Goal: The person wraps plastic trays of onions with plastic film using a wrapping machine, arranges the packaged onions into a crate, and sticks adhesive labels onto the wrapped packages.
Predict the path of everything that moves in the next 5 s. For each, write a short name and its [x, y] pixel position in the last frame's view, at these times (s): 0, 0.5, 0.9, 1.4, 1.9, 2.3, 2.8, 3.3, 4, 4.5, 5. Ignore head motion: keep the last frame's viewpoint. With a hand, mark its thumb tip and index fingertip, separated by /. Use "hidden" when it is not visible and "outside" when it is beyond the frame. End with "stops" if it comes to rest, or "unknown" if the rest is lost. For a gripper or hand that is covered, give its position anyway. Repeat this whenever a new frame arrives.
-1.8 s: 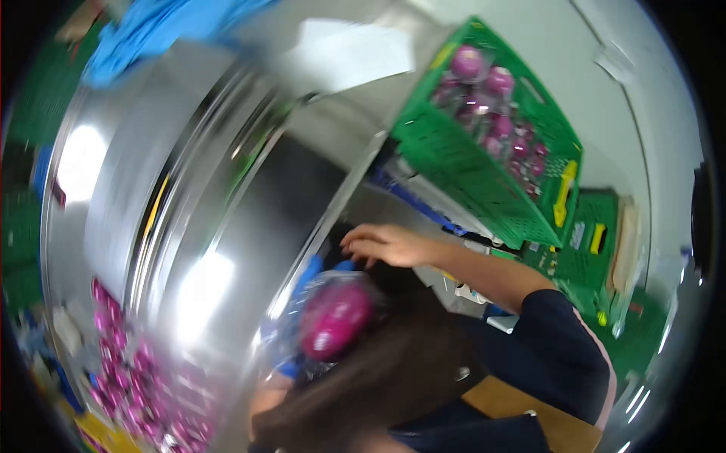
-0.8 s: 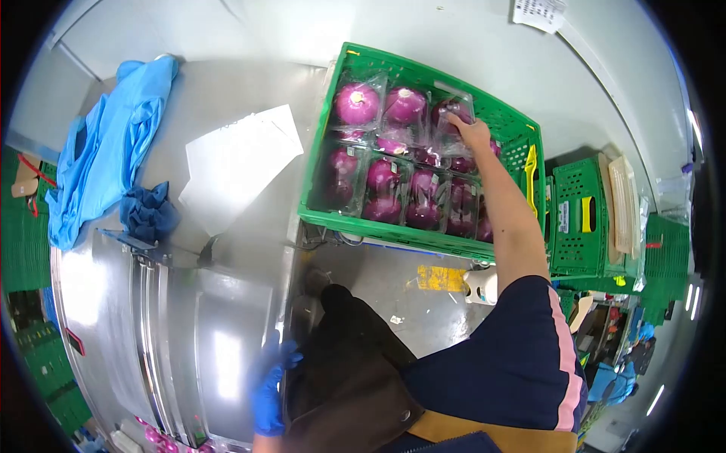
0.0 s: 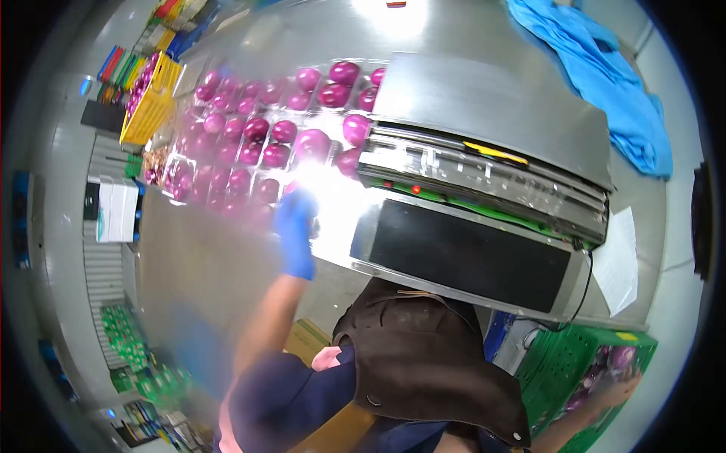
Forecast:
clear tray with one large purple onion: [312, 147] [312, 147] [318, 148] [315, 140] [313, 145] [313, 145] [310, 141] [306, 134] [494, 97] [489, 105] [505, 102]
left hand: [306, 199]/[312, 191] [269, 200]/[265, 193] [290, 166]/[281, 165] [299, 161]/[288, 159] [289, 158]/[292, 161] [292, 159]/[293, 159] [289, 167]/[282, 158] [304, 167]/[304, 159] [450, 116]/[461, 105] [450, 129]/[466, 114] [382, 149]/[428, 135]
right hand: [637, 377]/[639, 367] [304, 128]/[307, 125] [329, 137]/[322, 131] [311, 150]/[318, 127] [307, 154]/[314, 129] [308, 154]/[314, 130] [310, 152]/[315, 125] [303, 146]/[312, 119] [488, 85]/[521, 99] [501, 90]/[511, 94] [576, 202]/[566, 182]

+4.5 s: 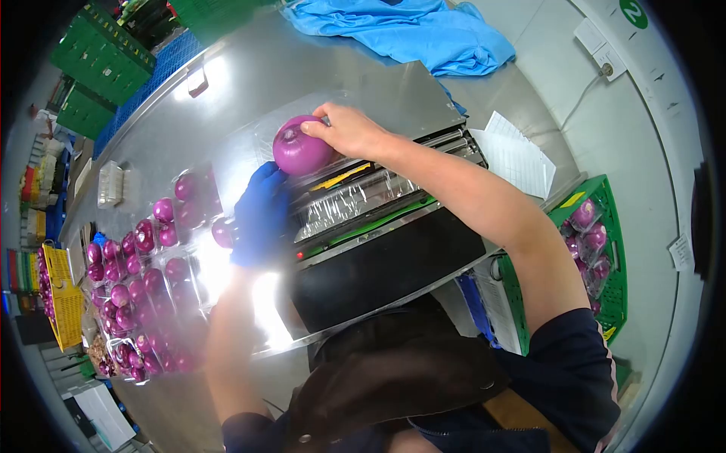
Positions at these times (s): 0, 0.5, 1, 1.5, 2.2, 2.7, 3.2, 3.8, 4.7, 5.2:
clear tray with one large purple onion: [303, 146] [312, 136] [312, 136] [319, 168] [371, 286] [381, 336] [427, 369] [574, 298] [592, 299] [591, 300]
left hand: [284, 193]/[287, 171] [245, 250]/[267, 216] [129, 242]/[135, 222] [257, 180]/[266, 189] [285, 290]/[291, 299] [353, 324]/[356, 321] [441, 348]/[446, 337] [556, 289]/[553, 301] [502, 285]/[505, 293] [230, 347]/[231, 342]
right hand: [303, 127]/[319, 119] [433, 162]/[411, 155] [470, 64]/[455, 57] [354, 111]/[373, 141] [440, 229]/[451, 243] [389, 317]/[383, 318] [494, 316]/[483, 289] [595, 315]/[585, 300] [592, 311]/[589, 309] [486, 207]/[478, 199]

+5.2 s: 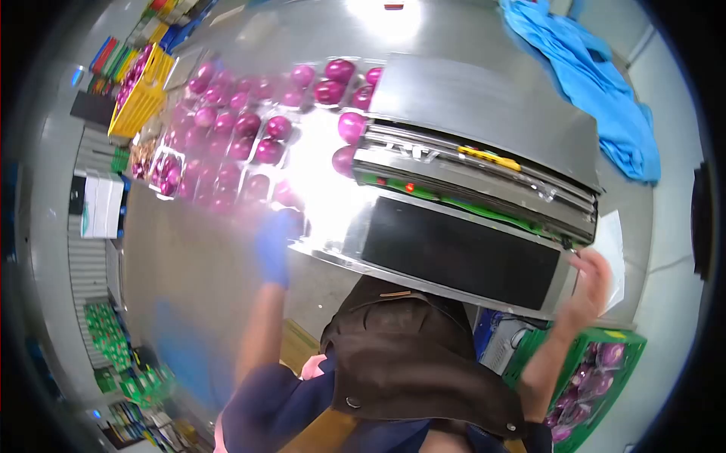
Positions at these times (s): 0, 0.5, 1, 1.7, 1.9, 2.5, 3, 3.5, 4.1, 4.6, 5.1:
clear tray with two red onions: [289, 210] [294, 207] [451, 100] [495, 109] [495, 109] [495, 109] [495, 130] [460, 239] [404, 304] [412, 349] [555, 386]
left hand: [282, 217]/[285, 215] [285, 236]/[285, 236] [388, 101]/[393, 87] [365, 131]/[398, 111] [388, 143]/[431, 131] [336, 56]/[349, 57] [443, 76]/[438, 98] [415, 195]/[416, 200] [375, 286]/[373, 280] [480, 305]/[482, 303] [555, 338]/[549, 342]
right hand: [585, 265]/[583, 255] [295, 178]/[293, 176] [501, 121]/[510, 114] [568, 203]/[570, 194] [567, 205]/[569, 195] [638, 156]/[638, 143] [553, 105]/[547, 140] [520, 230]/[522, 230] [450, 303]/[449, 309] [454, 328]/[452, 325] [552, 420]/[552, 403]

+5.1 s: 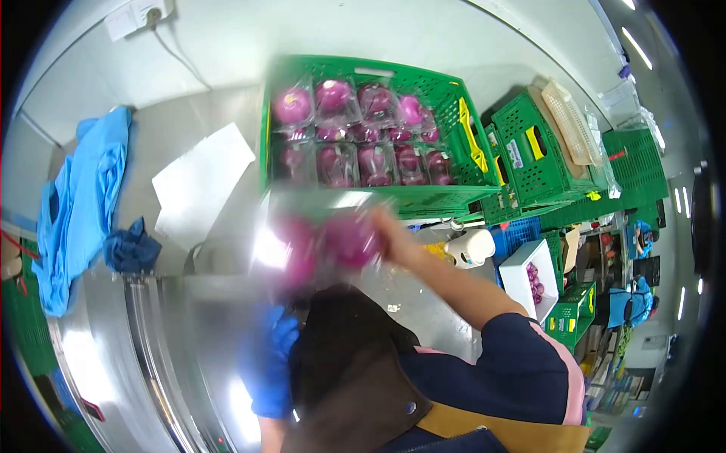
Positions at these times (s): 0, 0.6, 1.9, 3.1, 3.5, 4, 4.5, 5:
clear tray with two red onions: [320, 243] [453, 107] hidden [438, 118] stops
clear tray with two red onions: hidden hidden outside outside [131, 426] [126, 435] [134, 439] [227, 440]
left hand: [248, 331]/[264, 308] [287, 303]/[301, 295] outside outside outside/[155, 451] outside [137, 448]/[142, 439] [230, 450]/[236, 447]
right hand: [370, 211]/[351, 213] [463, 111]/[461, 122] [138, 256]/[137, 255] [166, 448]/[146, 433] [138, 396]/[126, 381] [132, 383]/[134, 383] [99, 392]/[115, 382] [197, 395]/[199, 382]

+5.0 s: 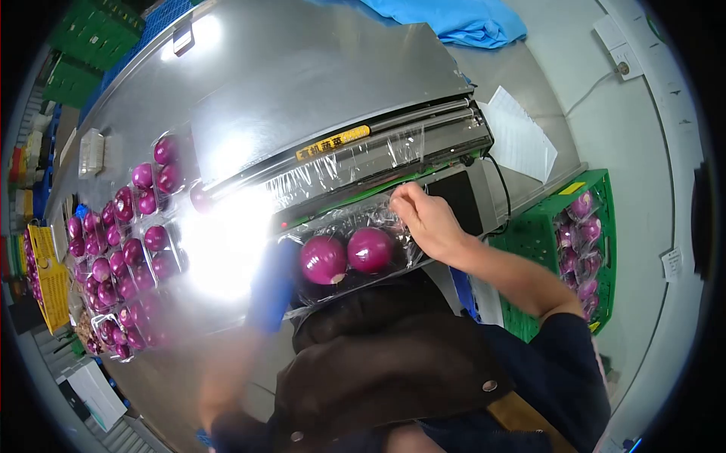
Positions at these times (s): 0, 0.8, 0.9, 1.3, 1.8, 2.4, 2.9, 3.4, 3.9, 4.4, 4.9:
clear tray with two red onions: [347, 255] [363, 309] [378, 337] [440, 359] [577, 248] [566, 228] hidden hidden hidden [566, 221] [566, 221]
clear tray with two red onions: [160, 251] [160, 251] [160, 251] [160, 251] [160, 251] [160, 251] [161, 256] [198, 271] [149, 237] [302, 98] [296, 92]
left hand: [287, 246]/[286, 248] [327, 307]/[330, 303] [348, 301]/[345, 286] [450, 318]/[450, 281] [501, 279]/[503, 282] [197, 298]/[201, 288] [184, 274]/[187, 273] [210, 304]/[209, 305] [151, 273]/[146, 259] [250, 134]/[253, 131] [228, 242]/[234, 228]
right hand: [395, 204]/[400, 199] [373, 287]/[371, 289] [367, 298]/[365, 305] [454, 281]/[451, 273] [607, 249]/[587, 235] [571, 218]/[560, 213] [525, 153]/[519, 136] [178, 246]/[195, 230] [151, 219]/[163, 184] [337, 80]/[359, 77] [449, 162]/[434, 155]

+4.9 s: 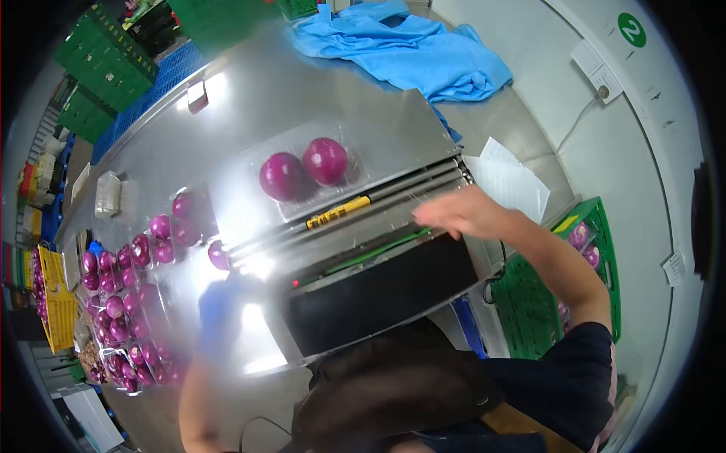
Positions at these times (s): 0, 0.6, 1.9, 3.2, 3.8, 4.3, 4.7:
clear tray with two red onions: [304, 170] [304, 189] [376, 370] [568, 297] [576, 296] [582, 301] hidden
clear tray with two red onions: [220, 256] hidden hidden hidden hidden [229, 270] [233, 297]
left hand: [246, 296]/[252, 284] [240, 194]/[254, 202] [340, 349]/[348, 341] [303, 308]/[304, 282] [194, 345]/[202, 332] [243, 305]/[252, 307] [226, 330]/[233, 332]
right hand: [436, 224]/[423, 219] [337, 143]/[350, 159] [383, 342]/[375, 344] [592, 295]/[573, 308] [590, 287]/[581, 287] [588, 279]/[591, 284] [319, 320]/[310, 303]

